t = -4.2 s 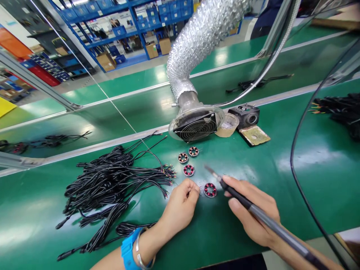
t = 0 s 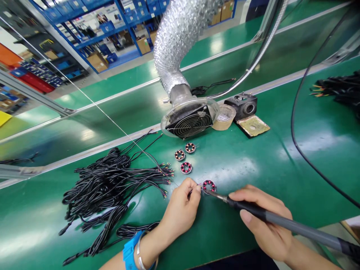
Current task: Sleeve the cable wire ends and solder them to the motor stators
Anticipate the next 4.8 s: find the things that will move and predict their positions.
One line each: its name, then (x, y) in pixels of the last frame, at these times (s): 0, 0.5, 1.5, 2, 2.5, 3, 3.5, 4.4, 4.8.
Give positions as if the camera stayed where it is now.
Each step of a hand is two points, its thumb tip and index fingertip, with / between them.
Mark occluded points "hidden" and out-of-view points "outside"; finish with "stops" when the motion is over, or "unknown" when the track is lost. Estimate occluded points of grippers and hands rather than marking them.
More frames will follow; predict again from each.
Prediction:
soldering iron: (264, 215) (267, 215) (255, 173) (221, 193) (218, 196) (226, 192) (215, 194) stops
red-wound motor stator: (209, 187) (209, 187) (209, 187) (208, 191) (216, 207) (224, 225) stops
red-wound motor stator: (186, 167) (186, 167) (186, 167) (186, 167) (186, 167) (195, 181) (199, 187) (202, 189) (202, 190)
bundled black cable: (133, 231) (133, 230) (131, 228) (133, 231) (146, 233) (156, 234) stops
left hand: (199, 186)/(195, 197) (198, 186)/(195, 197) (192, 189)/(194, 195) (200, 189)/(198, 199) (208, 239)/(210, 196) (186, 179)/(196, 177) (199, 192)/(194, 200) (197, 184)/(192, 193) (198, 186)/(192, 196)
right hand: (244, 209)/(234, 201) (248, 209)/(237, 200) (237, 162)/(230, 158) (211, 196)/(202, 189) (210, 189)/(200, 186) (214, 194)/(205, 184) (209, 196)/(197, 187) (211, 194)/(198, 187) (211, 192)/(198, 188)

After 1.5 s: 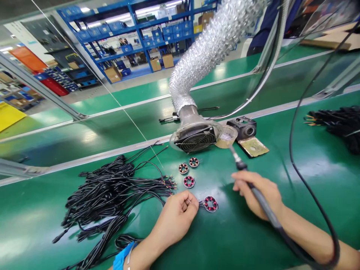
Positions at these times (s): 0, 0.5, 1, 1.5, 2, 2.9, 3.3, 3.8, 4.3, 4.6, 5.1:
soldering iron: (256, 193) (223, 210) (220, 213) (228, 209) (218, 210) (218, 212) (218, 212) (220, 209) (219, 206) (219, 207) (221, 208)
red-wound motor stator: (211, 204) (211, 208) (217, 224) (226, 245) stops
red-wound motor stator: (189, 182) (189, 182) (189, 182) (197, 195) (201, 203) (204, 205) (204, 205) (206, 203) stops
bundled black cable: (128, 241) (130, 244) (144, 249) (154, 253) stops
bundled black cable: hidden hidden hidden hidden hidden hidden hidden hidden (88, 236) (93, 235) (96, 258)
left hand: (195, 204)/(196, 211) (202, 204)/(201, 215) (209, 259)/(212, 213) (189, 193)/(199, 191) (201, 208)/(196, 215) (200, 199)/(194, 208) (201, 201)/(194, 211) (203, 215)/(200, 221) (153, 196)/(154, 194) (150, 193)/(149, 192) (152, 204)/(149, 212)
right hand: (238, 180)/(232, 176) (213, 213)/(206, 204) (213, 205)/(203, 201) (217, 210)/(209, 200) (211, 213)/(201, 202) (213, 211)/(201, 202) (213, 209)/(201, 203) (212, 207)/(202, 200) (210, 207)/(202, 196) (210, 206)/(202, 195) (208, 211)/(202, 193)

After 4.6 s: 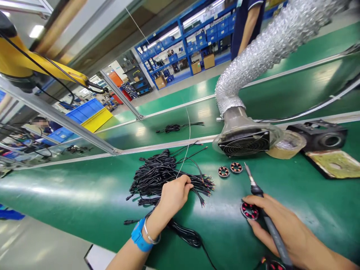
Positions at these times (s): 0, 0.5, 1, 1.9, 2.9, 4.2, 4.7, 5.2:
soldering iron: (269, 223) (274, 224) (282, 223) (256, 215) (284, 215) (321, 236) (317, 233) (263, 220)
red-wound motor stator: (250, 210) (253, 212) hidden hidden (252, 201) stops
bundled black cable: (151, 202) (156, 217) (174, 215) (175, 211) stops
left hand: (190, 184)/(189, 184) (195, 193)/(191, 200) (239, 203)/(241, 210) (237, 204)/(241, 211) (233, 198)/(230, 204) (233, 197)/(230, 205) (233, 197)/(230, 205) (237, 200)/(234, 209)
right hand: (255, 218)/(247, 203) (255, 221)/(248, 200) (254, 207)/(252, 201) (245, 204)/(235, 197) (262, 201)/(249, 187) (285, 222)/(272, 212) (283, 218)/(270, 202) (249, 204)/(235, 200)

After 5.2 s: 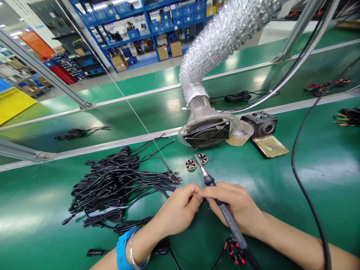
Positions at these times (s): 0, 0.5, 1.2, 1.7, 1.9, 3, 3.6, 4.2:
soldering iron: (225, 211) (225, 216) (228, 209) (253, 223) (272, 234) (276, 234) (227, 216) (235, 222)
right hand: (213, 198)/(201, 197) (214, 202)/(201, 196) (215, 198)/(206, 190) (232, 212)/(221, 193) (247, 223)/(235, 209) (251, 223)/(241, 211) (213, 201)/(202, 198) (220, 206)/(207, 202)

